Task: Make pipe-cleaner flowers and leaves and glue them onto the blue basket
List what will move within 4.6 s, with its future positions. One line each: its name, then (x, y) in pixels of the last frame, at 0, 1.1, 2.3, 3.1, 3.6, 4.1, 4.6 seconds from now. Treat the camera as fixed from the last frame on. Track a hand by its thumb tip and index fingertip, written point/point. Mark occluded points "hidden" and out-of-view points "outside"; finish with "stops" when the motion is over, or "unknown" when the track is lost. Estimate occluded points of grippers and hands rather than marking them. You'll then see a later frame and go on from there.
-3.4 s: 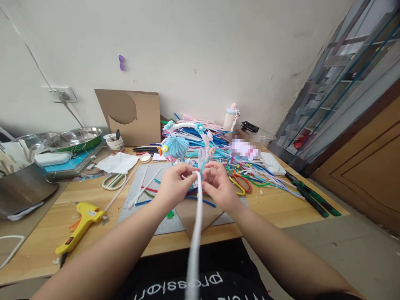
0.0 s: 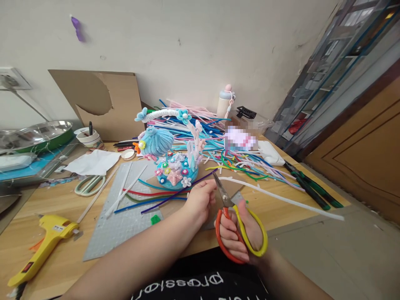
long white pipe cleaner: (278, 197) (280, 217) (275, 233) stops
red and yellow scissors: (233, 217) (243, 215) (228, 203) (227, 200) (223, 201) stops
left hand: (221, 181)/(216, 186) (228, 180)/(217, 191) (214, 176)/(213, 181) (216, 173)/(214, 179) (210, 173)/(209, 177) (212, 174)/(210, 178) (213, 175)/(212, 179)
right hand: (239, 199)/(232, 229) (229, 210)/(237, 216) (224, 202)/(230, 202) (221, 196)/(228, 202) (214, 200)/(223, 201) (218, 199)/(226, 197) (219, 199)/(226, 198)

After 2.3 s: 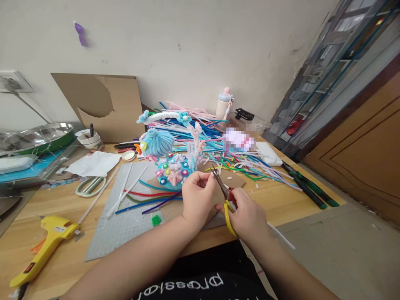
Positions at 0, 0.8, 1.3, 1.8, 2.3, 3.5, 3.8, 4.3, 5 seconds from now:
small white pipe-cleaner ball: (211, 175) (213, 173) (209, 173) (211, 174) (211, 174) (201, 184) (134, 224) hidden hidden
red and yellow scissors: (227, 203) (227, 200) (223, 201) (223, 201) (224, 200) (231, 185) (231, 185) (228, 179) (228, 179)
left hand: (213, 176)/(213, 181) (215, 173)/(214, 179) (210, 173)/(209, 177) (212, 174)/(210, 178) (212, 175)/(212, 179) (199, 186)/(196, 190) (136, 226)/(134, 226) (130, 233)/(134, 239) (131, 233)/(133, 240)
right hand: (223, 202)/(230, 201) (220, 196)/(228, 202) (214, 200)/(222, 201) (217, 199)/(226, 197) (218, 199)/(226, 198) (230, 185)/(234, 183) (232, 197)/(231, 191) (231, 191)/(231, 189) (219, 193)/(218, 195)

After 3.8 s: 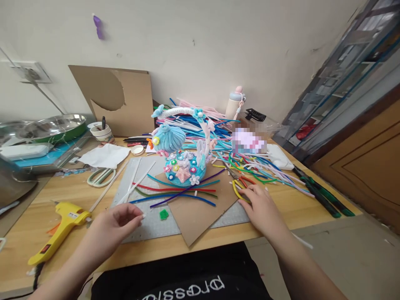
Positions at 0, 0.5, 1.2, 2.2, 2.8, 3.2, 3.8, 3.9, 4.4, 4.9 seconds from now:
small white pipe-cleaner ball: (143, 216) hidden hidden (144, 226) (144, 226) (144, 225) (145, 223) (146, 223) (144, 225) (142, 226)
left hand: (146, 218)/(144, 218) (138, 224)/(142, 230) (139, 224)/(140, 231) (137, 235)/(145, 229) (142, 229)/(144, 229) (144, 222)/(146, 229) (143, 222)/(144, 228) (142, 223)/(145, 228) (142, 223)/(148, 227) (140, 226)/(141, 232)
right hand: (240, 197)/(238, 191) (239, 191)/(239, 189) (228, 192)/(226, 194) (225, 195)/(224, 197) stops

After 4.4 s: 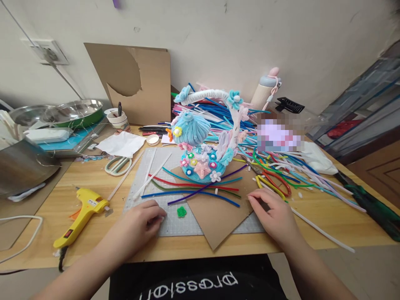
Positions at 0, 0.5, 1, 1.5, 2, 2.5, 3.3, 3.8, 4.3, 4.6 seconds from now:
left hand: (159, 218)/(165, 223) (156, 220)/(158, 227) (159, 221)/(159, 229) (159, 215)/(159, 223) (159, 220)/(162, 227) (155, 221)/(157, 230) (160, 224)/(160, 232) (163, 227)/(164, 231) (162, 230)/(164, 232) (162, 231)/(165, 232)

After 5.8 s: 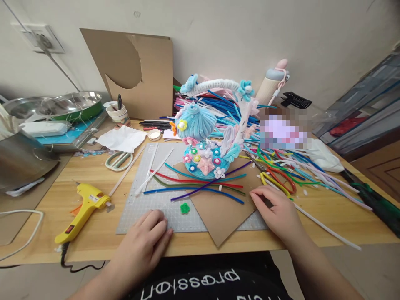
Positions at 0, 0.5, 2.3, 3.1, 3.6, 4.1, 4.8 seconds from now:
small white pipe-cleaner ball: hidden hidden (187, 204) (193, 192) (196, 194) (198, 200) (197, 201)
yellow hot glue gun: (86, 208) (86, 208) (86, 208) (115, 221) (138, 231) (151, 234) (150, 236)
left hand: (169, 232)/(169, 235) (165, 228)/(166, 229) (187, 203)/(185, 206) unknown
right hand: (253, 194)/(251, 198) (228, 194)/(223, 197) (188, 206)/(190, 207) (192, 193)/(197, 193) (197, 197)/(201, 197) (200, 202)/(205, 202) (199, 204)/(205, 204)

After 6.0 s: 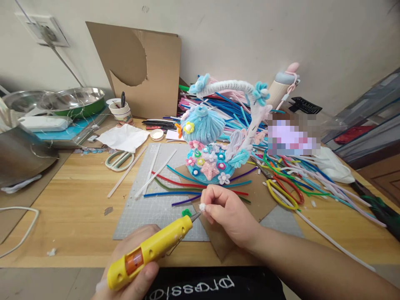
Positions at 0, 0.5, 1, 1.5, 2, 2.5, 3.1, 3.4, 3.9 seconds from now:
small white pipe-cleaner ball: (202, 207) (202, 206) (203, 200) (200, 199) (199, 209) (198, 235) (197, 247) (196, 245) (192, 238)
yellow hot glue gun: (152, 249) (154, 254) (117, 226) (95, 210) stops
green pipe-cleaner flower: (186, 213) (186, 213) (186, 213) (187, 216) (196, 232) (198, 245) (199, 253) (198, 250) (193, 238)
right hand: (205, 208)/(210, 209) (204, 209)/(209, 209) (203, 202)/(211, 204) (203, 203)/(206, 201) (201, 211)/(206, 212) (207, 234)/(201, 242) (206, 246)/(201, 253) (206, 246)/(200, 252) (203, 224)/(206, 236)

